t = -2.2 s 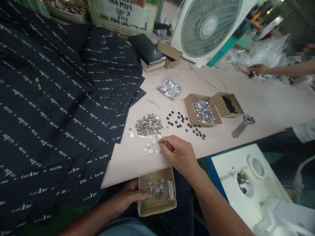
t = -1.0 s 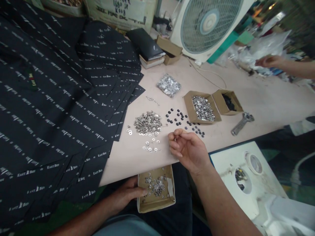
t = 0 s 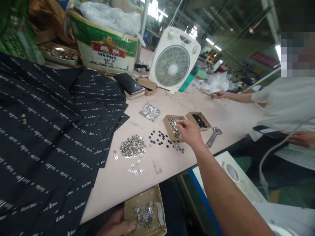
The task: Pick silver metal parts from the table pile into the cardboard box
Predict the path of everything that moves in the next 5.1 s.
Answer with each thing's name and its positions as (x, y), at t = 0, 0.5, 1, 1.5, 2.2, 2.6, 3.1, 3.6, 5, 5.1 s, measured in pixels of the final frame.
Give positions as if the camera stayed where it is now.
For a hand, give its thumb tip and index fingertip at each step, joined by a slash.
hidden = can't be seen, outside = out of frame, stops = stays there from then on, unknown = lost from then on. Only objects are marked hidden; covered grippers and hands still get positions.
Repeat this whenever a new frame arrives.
small group of silver washers: (136, 168) (136, 168) (136, 169) (135, 177) hidden hidden hidden hidden hidden hidden
left hand: (133, 224)/(145, 208) (133, 225)/(142, 206) (132, 224)/(140, 204) (132, 223)/(139, 201) (132, 225)/(141, 205) stops
right hand: (178, 125)/(177, 126) (144, 156)/(139, 156) (137, 154)/(130, 157) (130, 167)/(121, 174) (148, 148)/(144, 146) (147, 154)/(141, 151) (147, 160)/(143, 156) (146, 161)/(144, 162) (150, 166)/(148, 167) (151, 166)/(149, 166)

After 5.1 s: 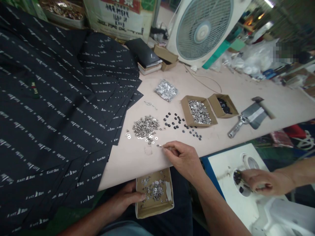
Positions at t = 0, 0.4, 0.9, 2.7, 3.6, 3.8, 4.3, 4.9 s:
pinch of silver metal parts: (163, 147) (158, 148) (159, 149) (157, 147) (154, 142) (171, 139) (156, 144) (165, 148)
right hand: (165, 149)/(163, 149) (160, 150)/(155, 150) (160, 151)/(158, 151) (154, 150)/(150, 150) (155, 143)/(153, 143) (169, 137)/(168, 140) (151, 145)/(151, 147) (165, 145)/(166, 145)

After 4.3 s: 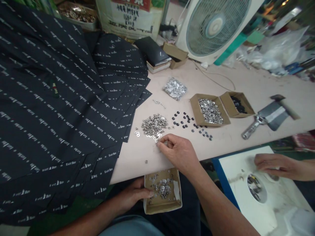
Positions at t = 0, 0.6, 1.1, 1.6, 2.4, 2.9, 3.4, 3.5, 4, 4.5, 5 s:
pinch of silver metal parts: (165, 143) (175, 147) (151, 161) (161, 151) (166, 141) (165, 133) (166, 140) (165, 140) (173, 137) (165, 136) (165, 136)
right hand: (160, 144)/(160, 146) (175, 144)/(176, 144) (149, 163)/(146, 162) (160, 153)/(159, 157) (162, 140)/(162, 144) (165, 135)/(163, 137) (165, 143)/(162, 143) (164, 142)/(162, 142) (172, 140)/(172, 142) (162, 138)/(160, 138) (162, 139)/(161, 140)

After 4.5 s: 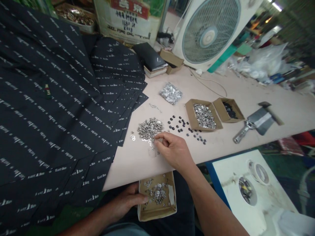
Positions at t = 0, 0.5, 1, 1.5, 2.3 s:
pinch of silver metal parts: (160, 140) (161, 140) (161, 141) (177, 140) (159, 145)
right hand: (157, 142)/(155, 142) (158, 142)/(157, 144) (159, 143)/(155, 142) (178, 139)/(177, 140) (159, 146)/(156, 148)

